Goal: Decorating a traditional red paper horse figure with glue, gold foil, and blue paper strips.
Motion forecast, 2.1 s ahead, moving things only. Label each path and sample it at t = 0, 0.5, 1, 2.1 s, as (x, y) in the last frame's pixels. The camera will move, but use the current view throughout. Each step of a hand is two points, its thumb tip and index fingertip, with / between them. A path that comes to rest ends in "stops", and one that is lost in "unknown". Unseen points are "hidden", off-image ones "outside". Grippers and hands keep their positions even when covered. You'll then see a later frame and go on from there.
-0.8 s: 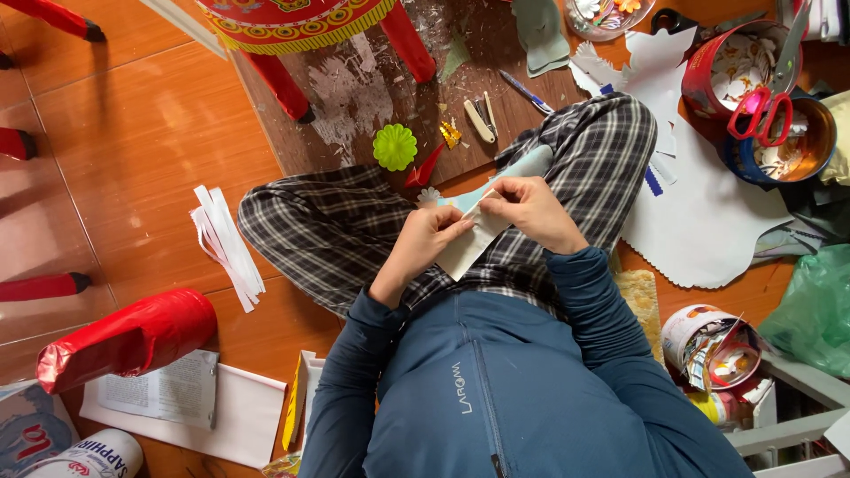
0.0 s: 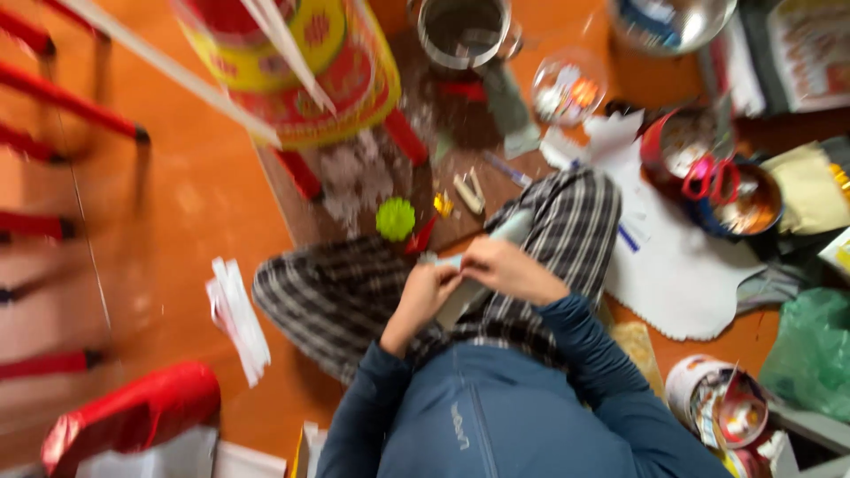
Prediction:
folded piece of gold foil paper: (458, 295) (455, 294) (466, 277) (449, 239)
left hand: (462, 281)/(461, 281) (455, 278)/(453, 275) (427, 277)/(433, 274) (442, 248)/(440, 237)
right hand: (465, 272)/(464, 263) (477, 259)/(475, 254) (480, 256)/(485, 257) (458, 240)/(458, 235)

